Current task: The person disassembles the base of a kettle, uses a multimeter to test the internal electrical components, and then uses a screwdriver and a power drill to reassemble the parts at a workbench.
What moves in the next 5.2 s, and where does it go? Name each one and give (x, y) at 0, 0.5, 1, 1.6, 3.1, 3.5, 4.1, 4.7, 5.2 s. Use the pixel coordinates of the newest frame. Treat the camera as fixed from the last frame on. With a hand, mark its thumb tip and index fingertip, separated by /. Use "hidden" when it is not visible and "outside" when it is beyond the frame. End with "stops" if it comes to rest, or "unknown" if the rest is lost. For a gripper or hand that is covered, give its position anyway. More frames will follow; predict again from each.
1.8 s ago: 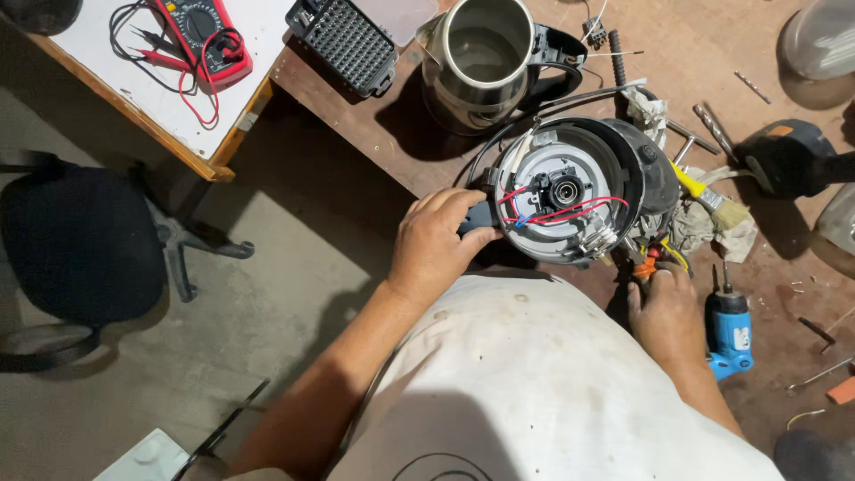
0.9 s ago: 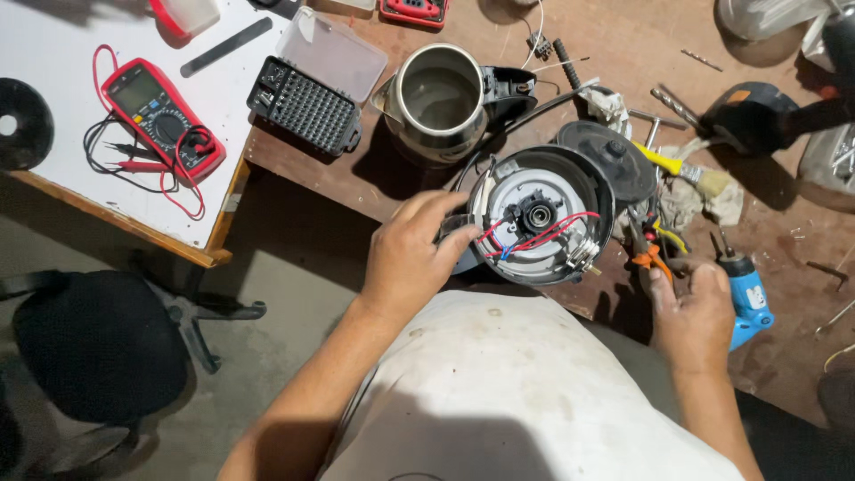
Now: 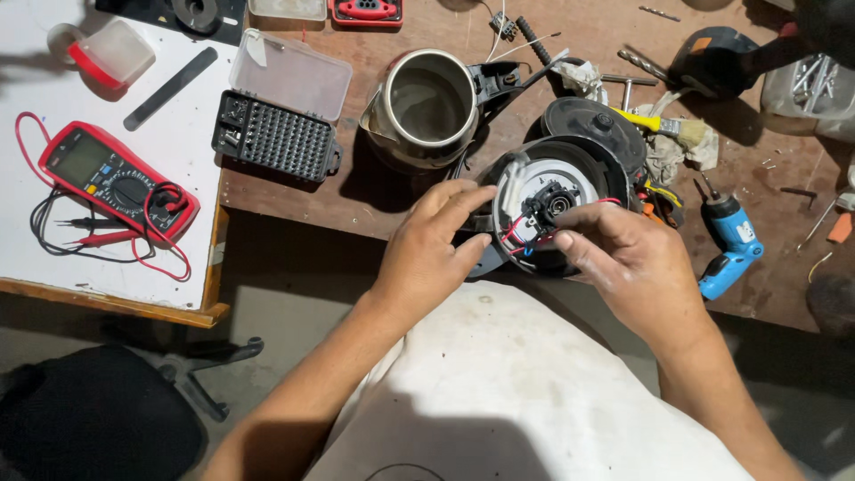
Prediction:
black electric kettle with open base: (554, 203) (557, 201) (561, 203) (575, 197) (529, 204) (535, 203) (559, 204) (555, 198) (558, 196)
kettle thermostat connector with wires: (550, 207) (551, 205) (552, 206) (565, 211) (542, 258) (536, 260) (541, 232) (555, 226) (561, 223)
left hand: (487, 241)/(493, 190) (515, 254)/(518, 205) (531, 240)/(533, 198) (564, 234)/(557, 209) (555, 287)/(535, 260) (550, 287)/(525, 263) (553, 253)/(528, 216) (568, 252)/(543, 210) (573, 249)/(549, 205)
right hand: (555, 243)/(557, 228) (554, 251)/(576, 190) (573, 237)/(587, 192) (586, 257)/(608, 230) (509, 209)/(535, 188) (525, 190)/(545, 178) (573, 187)/(581, 173) (569, 183)/(573, 171) (567, 181)/(576, 168)

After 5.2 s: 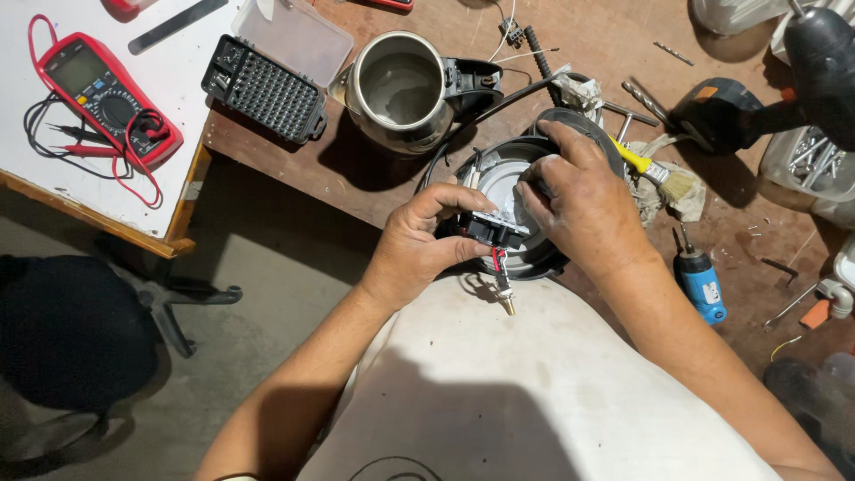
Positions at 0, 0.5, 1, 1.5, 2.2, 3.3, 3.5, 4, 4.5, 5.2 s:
kettle thermostat connector with wires: (496, 230) (492, 230) (491, 231) (491, 231) (491, 227) (489, 227) (490, 226) (489, 227) (480, 228) (452, 219)
left hand: (495, 257)/(483, 209) (494, 256)/(484, 210) (492, 257)/(481, 209) (492, 257)/(481, 209) (491, 253)/(480, 206) (490, 253)/(478, 205) (490, 252)/(478, 206) (489, 253)/(477, 207) (478, 251)/(467, 205) (444, 238)/(433, 196)
right hand: (525, 194)/(536, 183) (526, 196)/(530, 184) (524, 198)/(529, 187) (524, 203)/(532, 185) (521, 196)/(533, 187) (526, 199)/(529, 185) (521, 196)/(530, 186) (518, 200)/(533, 181) (515, 200)/(523, 186) (564, 222)/(569, 204)

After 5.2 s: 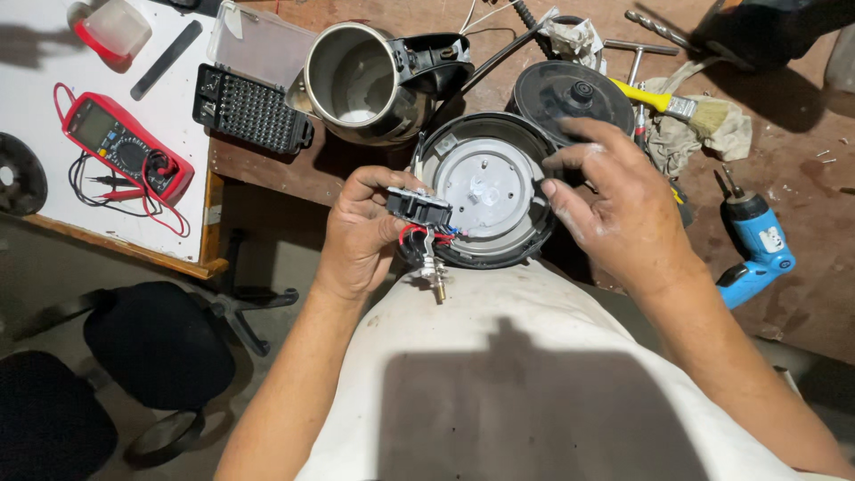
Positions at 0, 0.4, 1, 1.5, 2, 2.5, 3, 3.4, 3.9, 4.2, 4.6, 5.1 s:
black electric kettle with open base: (485, 191) (493, 168) (484, 175) (495, 190) (498, 189) (471, 203) (473, 200) (467, 200) (476, 198) (479, 196) (482, 191) (481, 187)
kettle thermostat connector with wires: (419, 211) (421, 171) (424, 176) (440, 209) (470, 217) (439, 212) (447, 221) (446, 221) (466, 220) (474, 223) (481, 222) (480, 219)
left hand: (411, 233)/(398, 190) (417, 190)/(401, 155) (426, 196)/(402, 159) (446, 239)/(422, 181) (499, 267)/(457, 151) (463, 250)/(442, 182) (469, 266)/(450, 217) (466, 265)/(446, 214) (471, 267)/(454, 216) (476, 270)/(463, 216) stops
right hand: (546, 194)/(547, 173) (486, 242)/(477, 237) (451, 235)/(441, 235) (495, 284)/(483, 258) (495, 265)/(518, 257) (542, 222)/(550, 220) (512, 216)/(520, 212) (507, 218)/(513, 212) (530, 219)/(526, 214) (530, 216)/(527, 208) (528, 209)/(530, 203) (516, 207)/(531, 204)

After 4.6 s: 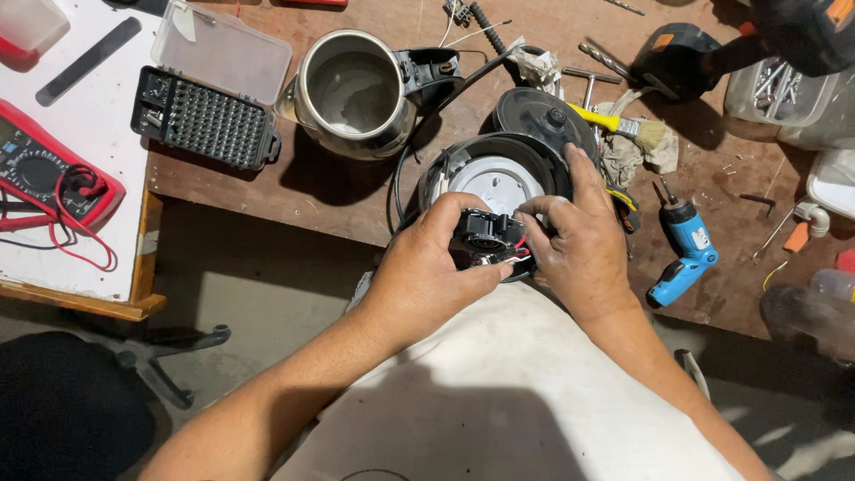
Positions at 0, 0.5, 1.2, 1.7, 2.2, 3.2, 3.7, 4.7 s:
black electric kettle with open base: (494, 203) (494, 199) (492, 196) (491, 195) (490, 193) (495, 195) (509, 209) (515, 201)
kettle thermostat connector with wires: (489, 234) (489, 230) (482, 223) (472, 225) (464, 224) (445, 231) (460, 249) (549, 265)
left hand: (502, 277)/(484, 226) (499, 274)/(480, 225) (497, 268)/(478, 216) (490, 270)/(471, 219) (482, 267)/(463, 218) (470, 267)/(452, 218) (486, 285)/(462, 234) (568, 292)/(552, 245)
right hand: (526, 220)/(529, 214) (517, 218)/(530, 215) (521, 221)/(531, 207) (521, 221)/(534, 217) (518, 223)/(524, 213) (511, 213)/(539, 214) (514, 225)/(538, 218) (475, 199)/(492, 169)

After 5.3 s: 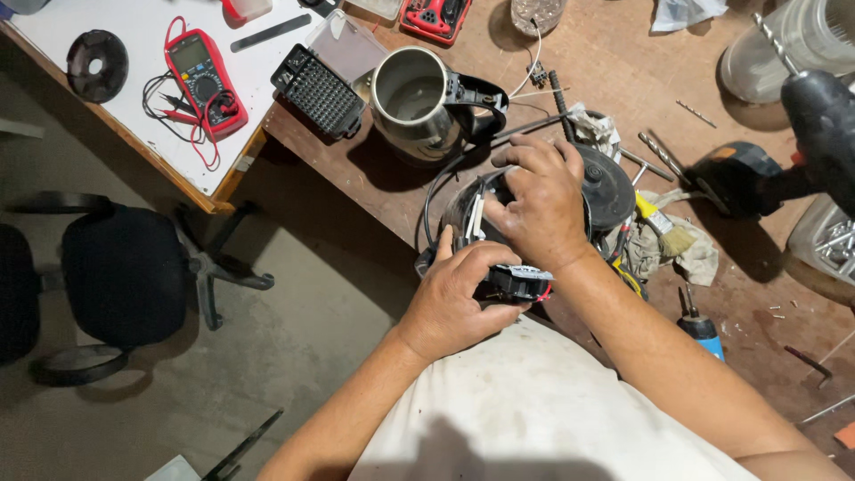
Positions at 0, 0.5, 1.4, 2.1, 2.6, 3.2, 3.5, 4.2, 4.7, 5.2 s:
black electric kettle with open base: (501, 224) (510, 235) (510, 243) (488, 227) (484, 214) (484, 208) (487, 207) (497, 199) (486, 215) (486, 215)
kettle thermostat connector with wires: (516, 283) (517, 277) (542, 282) (472, 239) (420, 210) (410, 207) (392, 232) (250, 262) (250, 262) hidden
red and black test probes: (180, 111) (180, 111) (180, 111) (180, 111) (180, 111) (180, 111) (180, 111) (180, 111) (180, 111) (201, 111)
left hand: (523, 315)/(519, 267) (514, 315)/(505, 267) (523, 328)/(521, 282) (454, 282)/(433, 241) (425, 255)/(399, 204) (413, 257)/(409, 196) (414, 272)/(397, 209) (388, 274)/(363, 212) (311, 211)/(312, 190) (200, 122)/(202, 102)
right hand: (489, 200)/(505, 203) (538, 239)/(547, 222) (533, 232)/(546, 226) (529, 222)/(538, 211) (527, 218)/(530, 200) (513, 220)/(526, 194) (509, 226)/(524, 195) (515, 236)/(532, 209) (548, 209)/(576, 174) (372, 146)/(380, 120)

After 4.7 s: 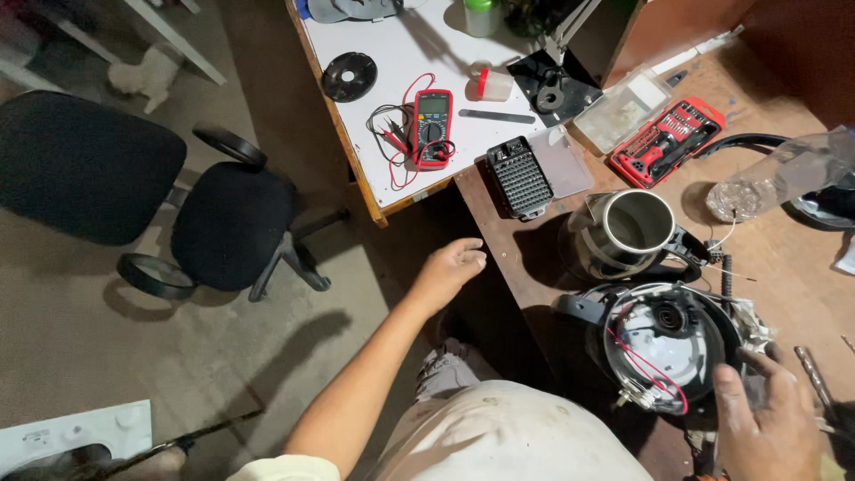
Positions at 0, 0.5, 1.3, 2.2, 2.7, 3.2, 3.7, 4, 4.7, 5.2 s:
red digital multimeter: (432, 130) (432, 130) (440, 133) (435, 119) (441, 133) (440, 134) (440, 135) (439, 133) (434, 130) (397, 82)
red and black test probes: (395, 138) (408, 145) (352, 136) (215, 30) (195, 42) (180, 88) (209, 82) (220, 87) (255, 105) (326, 100)
left hand: (484, 269)/(485, 251) (405, 153)/(415, 140) (337, 146)/(335, 151) (240, 41)/(244, 41) (213, 46)/(229, 57) (182, 66)/(209, 101) (212, 92)/(217, 73) (223, 99)/(237, 102) (249, 108)/(263, 123) (323, 112)/(335, 120)
right hand: (725, 380)/(755, 360) (607, 257)/(618, 240) (441, 156)/(455, 148) (442, 141)/(447, 144) (444, 154)/(456, 152) (442, 155)/(449, 146) (443, 155)/(445, 146) (442, 152)/(440, 142) (444, 140)/(436, 138) (390, 112)/(400, 118)

